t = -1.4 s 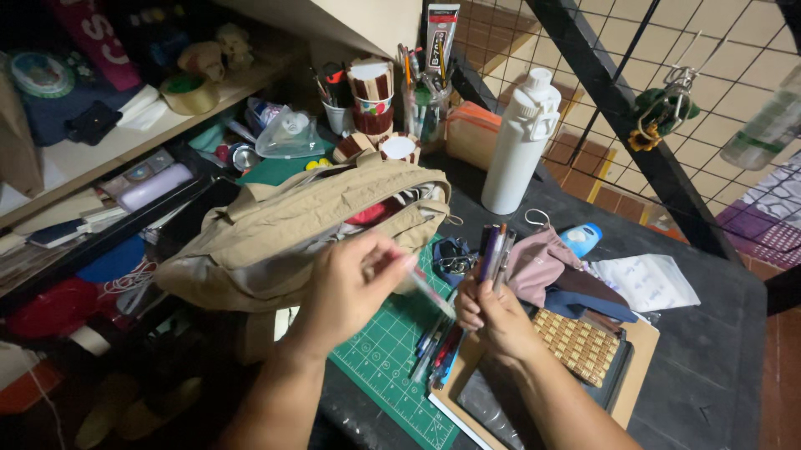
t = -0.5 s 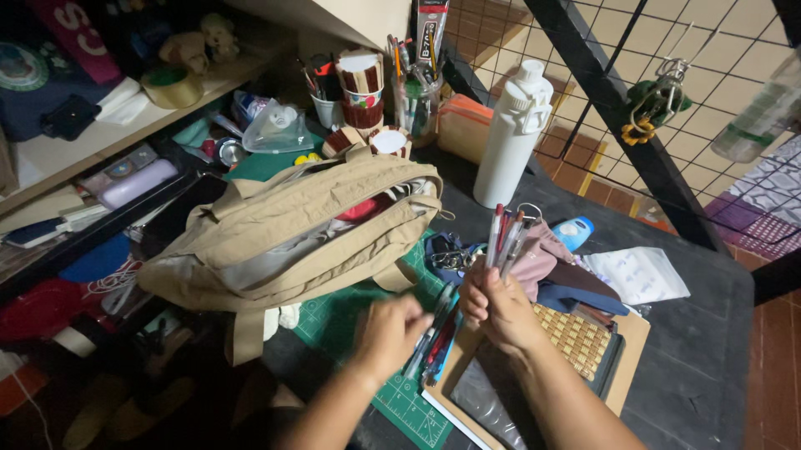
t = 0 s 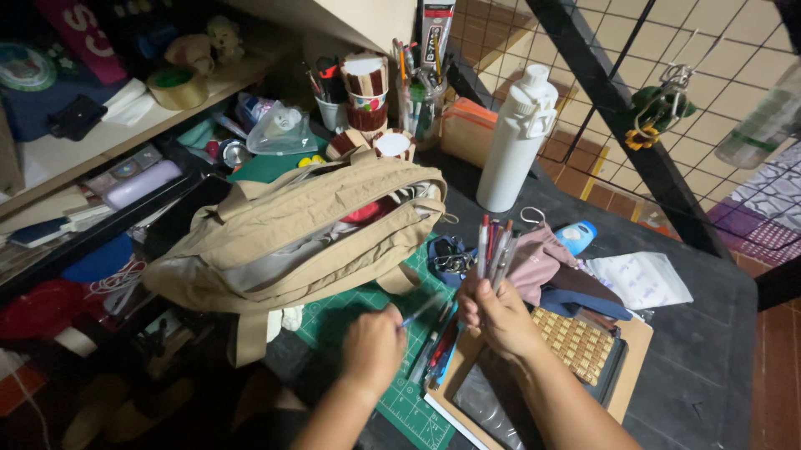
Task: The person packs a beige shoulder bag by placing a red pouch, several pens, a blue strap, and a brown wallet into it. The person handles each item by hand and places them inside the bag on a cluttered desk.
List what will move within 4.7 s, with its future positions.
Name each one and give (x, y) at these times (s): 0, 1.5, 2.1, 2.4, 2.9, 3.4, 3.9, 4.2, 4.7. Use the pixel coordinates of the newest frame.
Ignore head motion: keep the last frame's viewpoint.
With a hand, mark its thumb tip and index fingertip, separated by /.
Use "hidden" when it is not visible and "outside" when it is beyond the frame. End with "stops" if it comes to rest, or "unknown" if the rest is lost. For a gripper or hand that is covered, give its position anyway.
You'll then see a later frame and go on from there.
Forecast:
bunch of pens: (493, 256) (493, 262) (488, 256) (486, 255) (507, 250) (505, 254) (482, 266) (487, 273) (503, 258)
clear blue pen: (419, 312) (504, 256) (496, 255) hidden hidden hidden hidden hidden hidden
grey pen with beige cap: (425, 354) (427, 336) (462, 273) (494, 258) (518, 254) (507, 247) (478, 260) (483, 276) (503, 254)
red pen: (442, 346) (442, 346) (442, 346) (442, 346) (442, 346) (443, 331) (433, 299) (471, 292) (486, 265)
light blue pen: (447, 361) (447, 361) (447, 361) (447, 361) (447, 361) (447, 361) (447, 361) (447, 361) (445, 344)
left hand: (403, 328)/(397, 325) (414, 365)/(409, 349) (459, 310)/(450, 294) (472, 315)/(462, 307) (436, 336)/(423, 337) (448, 360)/(432, 359) (439, 260)/(423, 264) (485, 245)/(462, 243) (434, 371)/(421, 362)
right hand: (485, 280)/(477, 297) (463, 287)/(468, 294) (486, 291)/(460, 281) (465, 281)/(462, 285) (473, 278)/(476, 276) (471, 279)/(480, 281) (468, 296)/(456, 288) (459, 310)/(452, 282) (466, 284)/(472, 284)

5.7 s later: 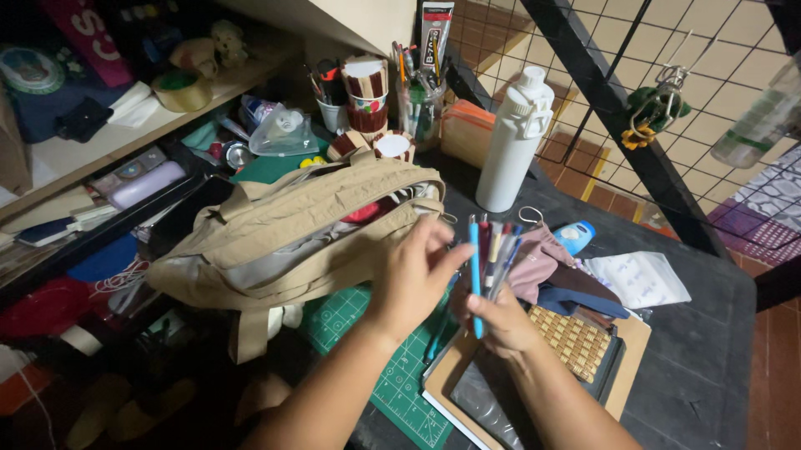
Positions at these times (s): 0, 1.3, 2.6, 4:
beige shoulder bag: (298, 233) (298, 233) (298, 233) (311, 243)
bunch of pens: (496, 262) (483, 268) (437, 345) (269, 215)
light blue pen: (476, 278) (461, 272) hidden (262, 214)
teal pen: (437, 337) (453, 292) hidden hidden
left hand: (465, 251)/(446, 251) (451, 246)/(442, 243) (429, 332)/(430, 308) (250, 246)/(245, 216)
right hand: (470, 300)/(463, 289) (474, 303)/(455, 292) (429, 376)/(409, 339) (313, 266)/(328, 257)

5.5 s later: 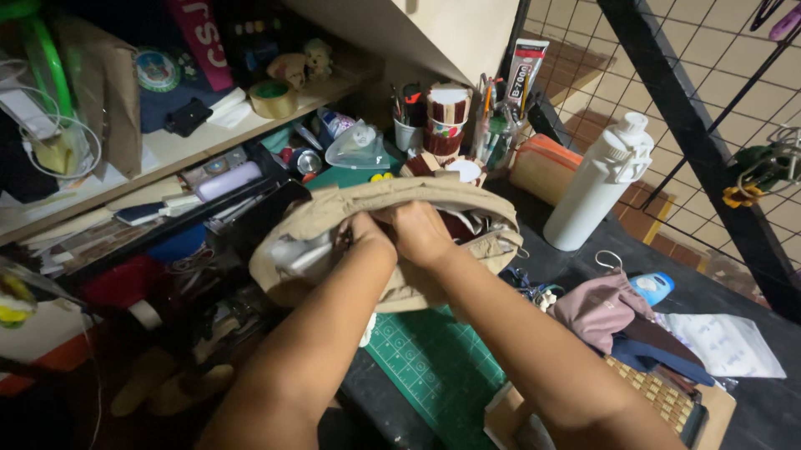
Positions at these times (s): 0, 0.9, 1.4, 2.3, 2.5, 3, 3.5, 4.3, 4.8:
metal clip: hidden hidden hidden hidden hidden (521, 282) (480, 262) (348, 224) hidden
left hand: (383, 227)/(376, 213) (370, 256)/(379, 231) (370, 275)/(379, 260) (367, 264)/(374, 249) (380, 278)/(381, 256) (483, 336)/(479, 321) (336, 223)/(331, 221) (331, 184)/(332, 179) (338, 211)/(336, 193)
right hand: (388, 233)/(371, 213) (385, 220)/(377, 215) (390, 258)/(388, 243) (398, 258)/(394, 249) (482, 273)/(475, 267) (545, 280)/(548, 275) (525, 260)/(521, 253) (337, 231)/(345, 206) (550, 254)/(543, 247)

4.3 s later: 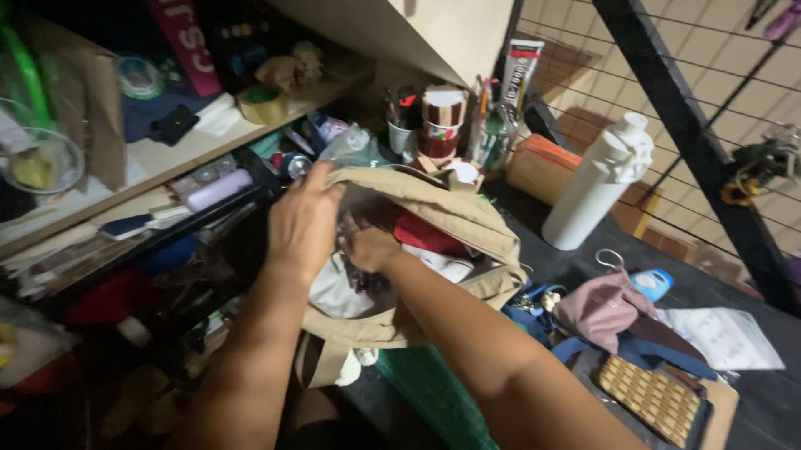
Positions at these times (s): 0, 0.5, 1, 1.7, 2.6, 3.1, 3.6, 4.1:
beige shoulder bag: (403, 256) (399, 259) (411, 260) (415, 262) (402, 255) (399, 246) (408, 253) (428, 266)
keychain with white charm: (543, 300) (543, 300) (548, 298) (554, 296) (377, 268) hidden hidden hidden
left hand: (337, 196)/(338, 191) (344, 224)/(341, 206) (356, 235)/(350, 219) (363, 239)/(353, 217) (364, 184)/(340, 201) (371, 185)/(348, 190) (372, 199)/(352, 188) (381, 250)/(363, 225)
right hand: (338, 241)/(345, 216) (557, 260)/(550, 252) (529, 308)/(521, 281) (565, 286)/(563, 285) (354, 247)/(343, 251) (364, 180)/(343, 167) (390, 306)/(379, 293) (545, 334)/(555, 298)

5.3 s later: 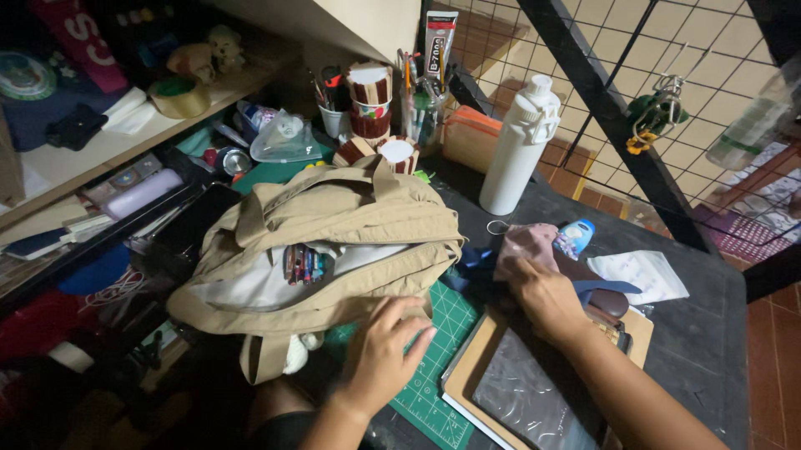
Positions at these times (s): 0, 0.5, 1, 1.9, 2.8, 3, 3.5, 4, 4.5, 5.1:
round green tag with blue ribbon: (476, 262) (498, 293) (509, 251) (431, 340) (462, 279) (459, 286) (438, 326) (417, 307) hidden hidden
left hand: (431, 333)/(424, 328) (508, 336)/(490, 263) (507, 283)/(497, 269) (386, 295)/(399, 289) (449, 355)/(441, 335) (437, 330)/(440, 329) (404, 291)/(402, 283) (433, 362)/(414, 299) (255, 272)/(261, 258) (277, 192)/(270, 181)
right hand: (527, 299)/(503, 275) (532, 293)/(537, 282) (544, 251)/(561, 243) (452, 334)/(441, 319) (485, 276)/(470, 259) (474, 288)/(465, 271) (445, 333)/(437, 295) (423, 299)/(410, 273) (338, 254)/(312, 231) (327, 197)/(306, 175)

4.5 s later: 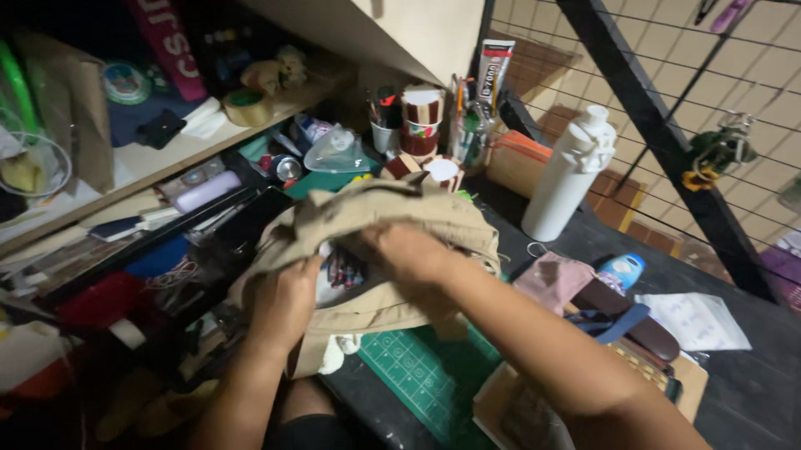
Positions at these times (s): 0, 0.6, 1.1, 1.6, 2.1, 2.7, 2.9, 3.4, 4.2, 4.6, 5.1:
blue strap: (613, 325) (613, 325) (613, 325) (524, 309) (527, 331) (531, 309) (519, 317) (520, 318) (461, 341) (530, 328) (525, 330)
left hand: (313, 270)/(319, 258) (332, 198)/(326, 186) (344, 198)/(340, 192) (423, 309)/(422, 305) (520, 328)/(509, 313) (513, 350)/(511, 332) (464, 321)/(467, 302) (479, 325)/(503, 306) (448, 281)/(476, 276) (458, 284)/(462, 271) (501, 390)/(498, 396)
right hand: (388, 261)/(366, 238) (384, 206)/(366, 184) (483, 267)/(476, 254) (536, 342)/(537, 329) (534, 328)/(533, 319) (520, 287)/(494, 275) (504, 315)/(484, 332) (531, 320)/(519, 326) (503, 336)/(468, 360) (561, 332)/(537, 355) (543, 289)/(511, 278)

